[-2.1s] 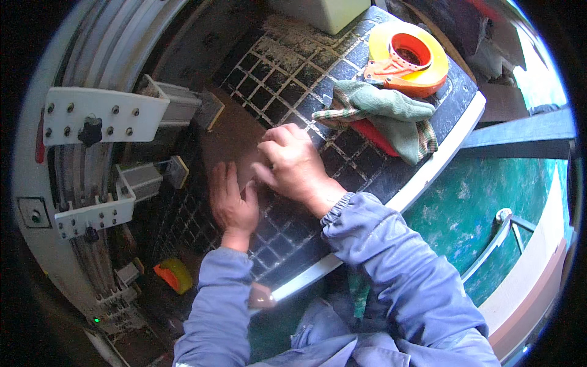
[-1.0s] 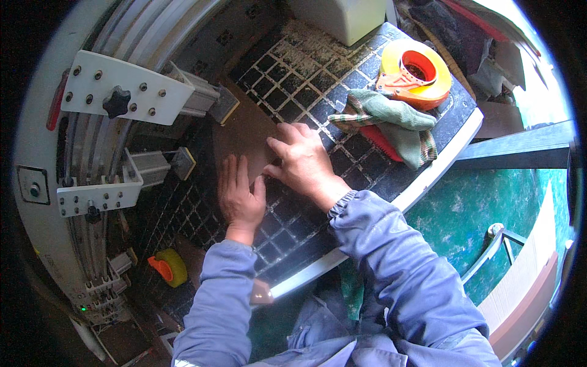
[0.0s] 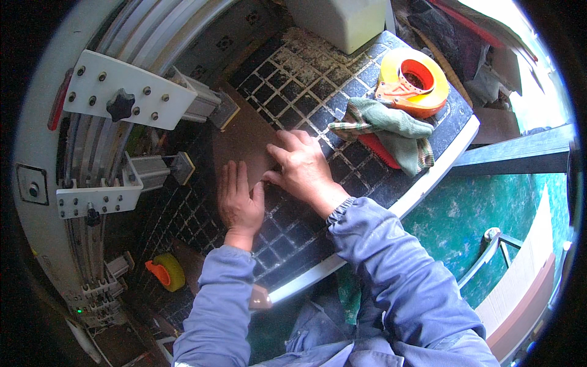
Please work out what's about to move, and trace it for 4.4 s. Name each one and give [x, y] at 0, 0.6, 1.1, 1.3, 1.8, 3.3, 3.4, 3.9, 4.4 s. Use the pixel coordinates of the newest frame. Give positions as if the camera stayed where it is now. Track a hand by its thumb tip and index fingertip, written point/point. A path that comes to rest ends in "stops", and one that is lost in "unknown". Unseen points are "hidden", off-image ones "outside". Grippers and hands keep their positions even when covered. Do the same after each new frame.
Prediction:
tapered brown wooden panel without a label: [242, 142] [242, 143] [242, 143] [241, 143] [242, 139] [298, 198] [298, 196] [283, 201] [279, 209]
small roll of yellow tape: hidden hidden hidden hidden hidden [195, 315] [197, 314] [201, 314] [221, 317]
left hand: [258, 183]/[242, 162] [259, 183]/[242, 162] [258, 183]/[242, 163] [258, 184]/[242, 163] [260, 180]/[243, 160] [213, 308]/[208, 307] [211, 314]/[206, 312] [214, 318]/[210, 318] [240, 328]/[236, 327]

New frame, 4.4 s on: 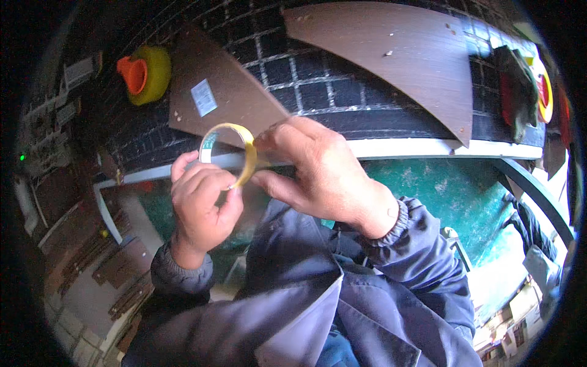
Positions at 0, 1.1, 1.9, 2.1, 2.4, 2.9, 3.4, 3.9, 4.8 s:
tapered brown wooden panel without a label: [399, 50] [399, 50] [399, 50] [399, 50] [399, 50] [399, 50] [399, 50] [399, 57] [376, 74]
small roll of yellow tape: [227, 156] [263, 154] [138, 149] [156, 136] stops
small piece of yellow tape: hidden hidden [299, 115] [326, 99] [311, 109] [318, 106] [324, 103] [354, 85] [476, 103]
left hand: [233, 186]/[230, 182] [260, 177]/[261, 170] [146, 158]/[142, 151] [162, 144]/[158, 137] [255, 127]/[255, 116] [319, 120]/[318, 122] [317, 97]/[319, 97] [295, 46]/[285, 19] [270, 54]/[326, 74]
right hand: [270, 176]/[272, 150] [278, 186]/[279, 172] [293, 119]/[290, 112] [325, 110]/[319, 97] [312, 118]/[307, 105] [318, 132]/[336, 96] [319, 108]/[324, 108] [360, 96]/[366, 90] [473, 106]/[475, 102]

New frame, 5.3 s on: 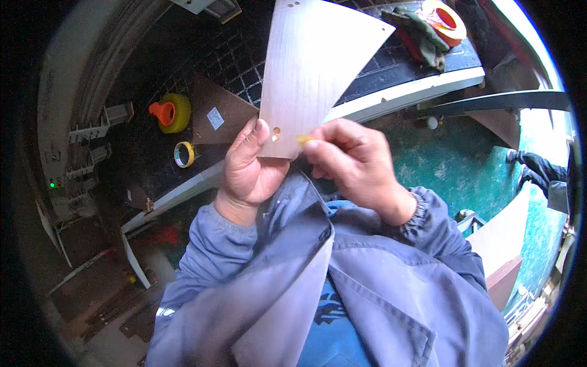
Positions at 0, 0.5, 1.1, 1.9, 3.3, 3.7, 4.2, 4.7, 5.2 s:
tapered brown wooden panel without a label: [312, 60] [300, 30] [300, 21] [309, 18] [325, 37] [324, 36] [305, 53] [282, 71] [282, 66]
small piece of yellow tape: [305, 140] [277, 149] [273, 136] [283, 131] [231, 156] [227, 165] [204, 140] [184, 142] [185, 139]
left hand: [256, 120]/[286, 103] [248, 122]/[278, 95] [240, 122]/[270, 93] [256, 116]/[283, 82] [250, 167]/[229, 92] [252, 172]/[217, 100] [221, 138]/[217, 104] [194, 160]/[188, 123] [185, 166]/[179, 130]
right hand: [309, 140]/[311, 146] [286, 153]/[297, 152] [280, 141]/[294, 138] [282, 136]/[302, 133] [333, 95]/[313, 77] [337, 107]/[309, 82] [334, 97]/[309, 90] [389, 88]/[380, 82] [389, 87]/[376, 82]

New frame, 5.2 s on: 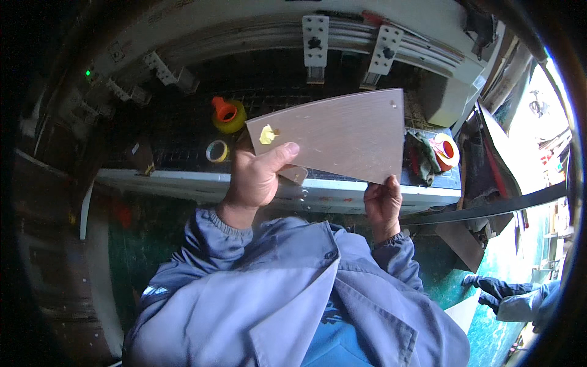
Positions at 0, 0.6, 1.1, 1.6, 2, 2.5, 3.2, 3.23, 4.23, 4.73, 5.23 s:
tapered brown wooden panel without a label: [341, 135] [337, 138] [340, 154] [350, 125] [348, 102] [347, 88] [345, 85] [344, 85] [341, 72] stops
tapered brown wooden panel with a white label: [292, 174] [292, 174] [292, 174] [292, 174] [276, 145] [274, 145] [274, 145] [274, 145] [296, 132] [332, 104] [335, 103]
small piece of yellow tape: [267, 135] [249, 129] [285, 128] [307, 106] [309, 89] hidden hidden hidden hidden hidden hidden
left hand: [291, 143]/[295, 124] [273, 144]/[272, 121] [291, 137]/[290, 131] [270, 142]/[262, 126] [261, 188]/[261, 155] [269, 188]/[265, 158] [271, 188]/[267, 156] [271, 188]/[267, 156] [268, 170]/[259, 141] [309, 134]/[303, 116] [311, 131]/[303, 112]
right hand: [394, 177]/[387, 172] [397, 187]/[392, 175] [349, 202]/[381, 171] [356, 156]/[378, 137] [360, 135]/[377, 115] [360, 116]/[370, 107] [359, 110]/[369, 102] [359, 109]/[368, 101] [325, 175]/[323, 144] [365, 133]/[359, 109] [367, 133]/[369, 113]

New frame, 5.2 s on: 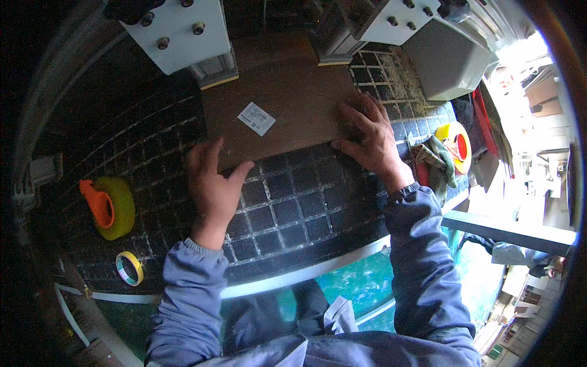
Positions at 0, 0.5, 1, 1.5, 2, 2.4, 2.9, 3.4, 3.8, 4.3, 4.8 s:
tapered brown wooden panel with a white label: [275, 110] [283, 105] [298, 106] [287, 110] [287, 106] [291, 111] [284, 109] [274, 108] [269, 105] [273, 106] [276, 107]
left hand: [244, 166]/[220, 140] [302, 158]/[293, 96] [306, 147]/[289, 79] [310, 143]/[293, 77] [316, 138]/[296, 74] [310, 145]/[294, 77] [313, 147]/[303, 83] [326, 141]/[310, 85] [341, 125]/[323, 75] [327, 144]/[312, 96] [330, 139]/[316, 87]
right hand: [341, 140]/[342, 106] [340, 146]/[343, 105] [339, 147]/[341, 107] [342, 143]/[345, 108] [347, 144]/[353, 106] [344, 148]/[348, 109] [337, 145]/[340, 109] [343, 141]/[343, 108] [362, 87]/[387, 9] unknown

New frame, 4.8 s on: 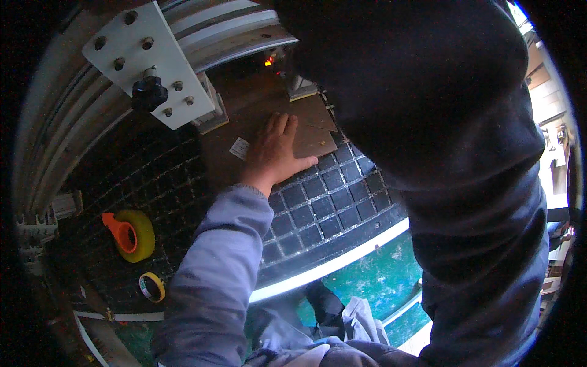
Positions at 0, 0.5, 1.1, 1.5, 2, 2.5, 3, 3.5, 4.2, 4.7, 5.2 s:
left hand: [313, 159]/[294, 117] [310, 161]/[291, 115] [304, 159]/[290, 116] [234, 218]/[208, 199] [222, 224]/[200, 210] [221, 224]/[200, 211] [225, 226]/[202, 212] [227, 226]/[204, 213] [230, 228]/[207, 215] unknown
right hand: outside [328, 123]/[326, 102] [314, 144]/[323, 124] [315, 143]/[323, 123] [313, 145]/[338, 116] [306, 149]/[320, 122] [307, 147]/[321, 121] stops

